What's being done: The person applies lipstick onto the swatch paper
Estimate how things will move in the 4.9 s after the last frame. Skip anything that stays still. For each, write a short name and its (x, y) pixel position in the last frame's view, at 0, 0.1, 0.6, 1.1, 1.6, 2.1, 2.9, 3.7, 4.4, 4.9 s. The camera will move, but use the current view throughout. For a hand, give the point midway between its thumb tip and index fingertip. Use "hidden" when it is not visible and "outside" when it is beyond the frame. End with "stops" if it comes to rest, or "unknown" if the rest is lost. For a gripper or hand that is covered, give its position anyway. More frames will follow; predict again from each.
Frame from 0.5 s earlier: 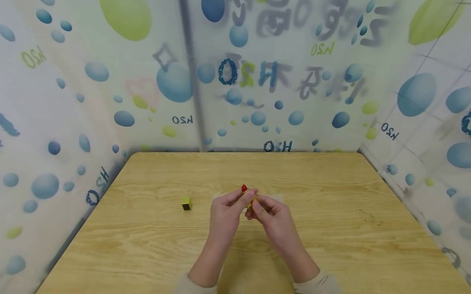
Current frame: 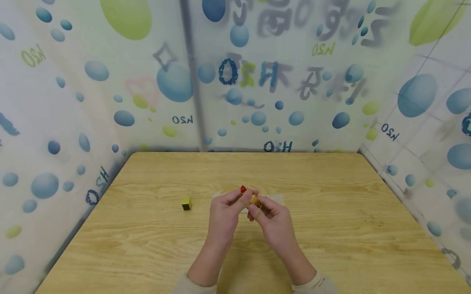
gold lipstick tube: (252, 200) (253, 200) (253, 200) (255, 202) (256, 203) (255, 204) (255, 205) (259, 194) (258, 193) (259, 188)
left hand: (250, 191) (250, 192) (250, 193) (249, 191) (249, 191) (249, 191) (252, 196) (253, 179) (251, 178) (256, 178)
right hand: (244, 204) (245, 205) (244, 206) (245, 202) (245, 202) (244, 203) (245, 207) (250, 194) stops

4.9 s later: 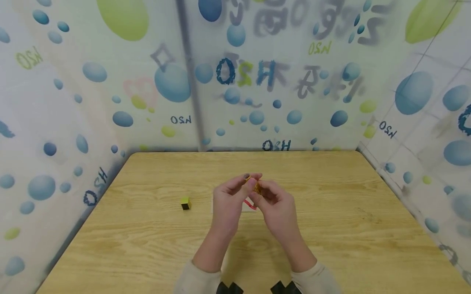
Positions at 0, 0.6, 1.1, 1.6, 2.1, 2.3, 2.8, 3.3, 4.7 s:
left hand: (253, 177) (253, 179) (252, 180) (225, 180) (203, 182) (196, 184) (186, 192) (183, 197) (184, 197)
right hand: (247, 190) (247, 193) (251, 187) (253, 186) stops

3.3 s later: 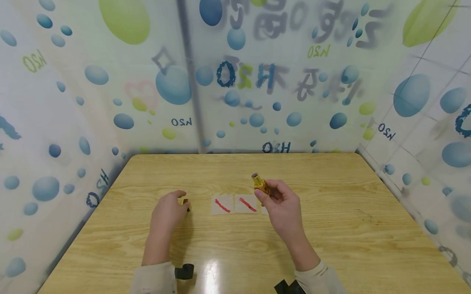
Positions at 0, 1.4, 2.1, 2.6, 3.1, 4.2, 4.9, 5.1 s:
gold lipstick tube: (261, 185) (264, 184) (271, 179) (268, 180) (259, 187) (257, 194) stops
black and gold lipstick cap: (185, 205) (185, 198) (195, 185) (221, 185) (230, 187) (241, 193) stops
left hand: (184, 199) (184, 198) (190, 182) (213, 185) (225, 187) (235, 192) stops
right hand: (254, 188) (256, 187) (265, 182) (263, 181) (254, 188) (247, 194) (253, 191) (256, 191)

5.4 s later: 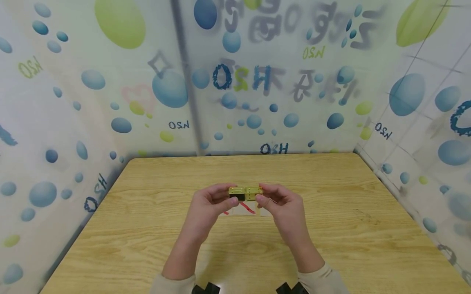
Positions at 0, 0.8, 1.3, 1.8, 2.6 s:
right hand: (254, 193) (253, 193) (252, 192) (253, 190) (241, 199)

